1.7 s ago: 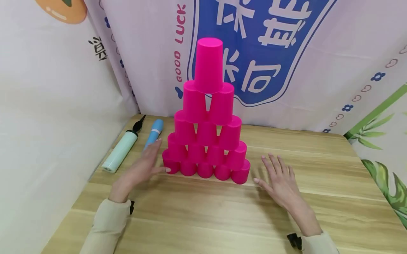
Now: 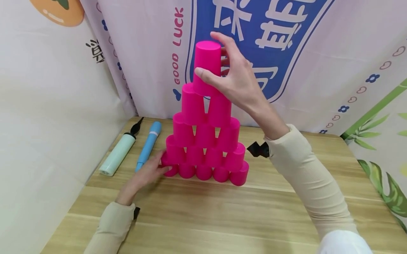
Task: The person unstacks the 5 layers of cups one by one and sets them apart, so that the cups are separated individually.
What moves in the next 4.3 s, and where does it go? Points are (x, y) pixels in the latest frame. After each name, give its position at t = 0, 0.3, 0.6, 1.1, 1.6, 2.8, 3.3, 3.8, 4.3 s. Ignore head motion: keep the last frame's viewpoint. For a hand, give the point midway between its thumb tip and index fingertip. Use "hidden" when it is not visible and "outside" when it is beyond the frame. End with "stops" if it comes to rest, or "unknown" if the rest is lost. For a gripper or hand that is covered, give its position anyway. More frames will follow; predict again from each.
pink plastic cup: (207, 67) (208, 66) (249, 45) (293, 88) (288, 129) (292, 145) (289, 147) stops
right hand: (200, 56) (202, 54) (244, 36) (287, 82) (284, 124) (290, 139) (281, 114) (224, 95) (216, 99)

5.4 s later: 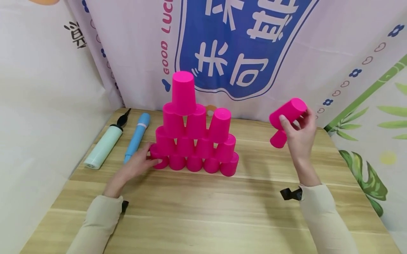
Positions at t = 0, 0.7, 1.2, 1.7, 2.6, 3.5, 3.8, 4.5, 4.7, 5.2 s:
pink plastic cup: (288, 114) (307, 133) (299, 140) (298, 142) stops
pink plastic cup: (184, 92) (184, 92) (184, 92) (184, 92) (184, 92) (183, 93) (184, 93) (210, 85) (225, 92) (264, 115)
right hand: (284, 109) (305, 129) (298, 135) (296, 138) (258, 90) (177, 85) (178, 86) (206, 81) (223, 87) (262, 110)

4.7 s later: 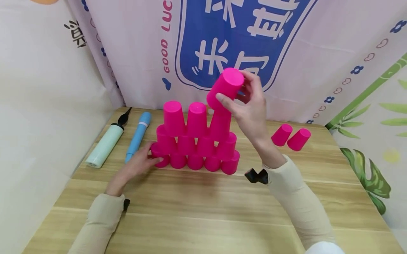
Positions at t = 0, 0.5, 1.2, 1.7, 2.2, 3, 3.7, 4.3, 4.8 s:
pink plastic cup: (225, 90) (265, 113) (302, 146) (312, 152) (312, 149) (309, 147) stops
right hand: (223, 84) (263, 108) (300, 141) (310, 147) (310, 145) (320, 138) (237, 120) (216, 120) (227, 118)

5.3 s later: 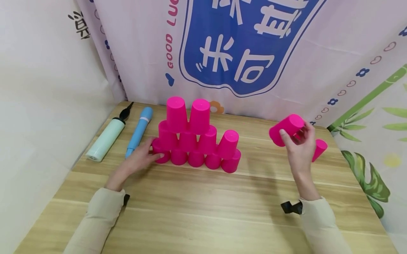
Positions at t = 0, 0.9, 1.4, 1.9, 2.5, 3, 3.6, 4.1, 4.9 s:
pink plastic cup: (287, 130) (312, 161) stops
pink plastic cup: (200, 116) (200, 116) (200, 116) (200, 116) (200, 116) (200, 116) (200, 116) (200, 116) (264, 125)
right hand: (285, 125) (312, 155) (311, 155) (310, 156) (301, 140) (249, 129) (197, 113) (195, 113) (260, 122)

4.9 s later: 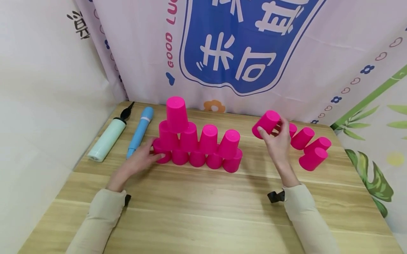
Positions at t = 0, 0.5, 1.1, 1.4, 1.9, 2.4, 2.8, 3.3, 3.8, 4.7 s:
pink plastic cup: (266, 124) (275, 139) stops
pink plastic cup: (177, 114) (177, 114) (177, 114) (177, 114) (177, 114) (177, 114) (177, 114) (178, 113) (213, 113) (295, 143)
right hand: (261, 121) (272, 135) (271, 135) (271, 135) (273, 128) (216, 103) (174, 106) (171, 109) (207, 111) (293, 139)

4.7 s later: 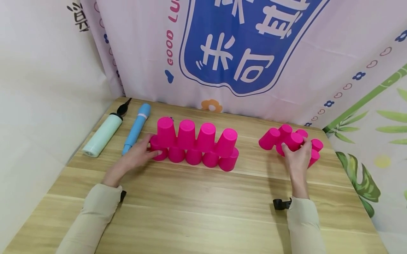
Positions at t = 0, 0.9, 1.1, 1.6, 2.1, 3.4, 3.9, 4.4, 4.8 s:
pink plastic cup: (226, 143) (226, 143) (226, 143) (226, 143) (226, 142) (277, 141) (278, 151) (282, 155) (286, 155)
right hand: (288, 140) (282, 144) (282, 143) (272, 131) (228, 137) (274, 134) (276, 144) (281, 147) (286, 149)

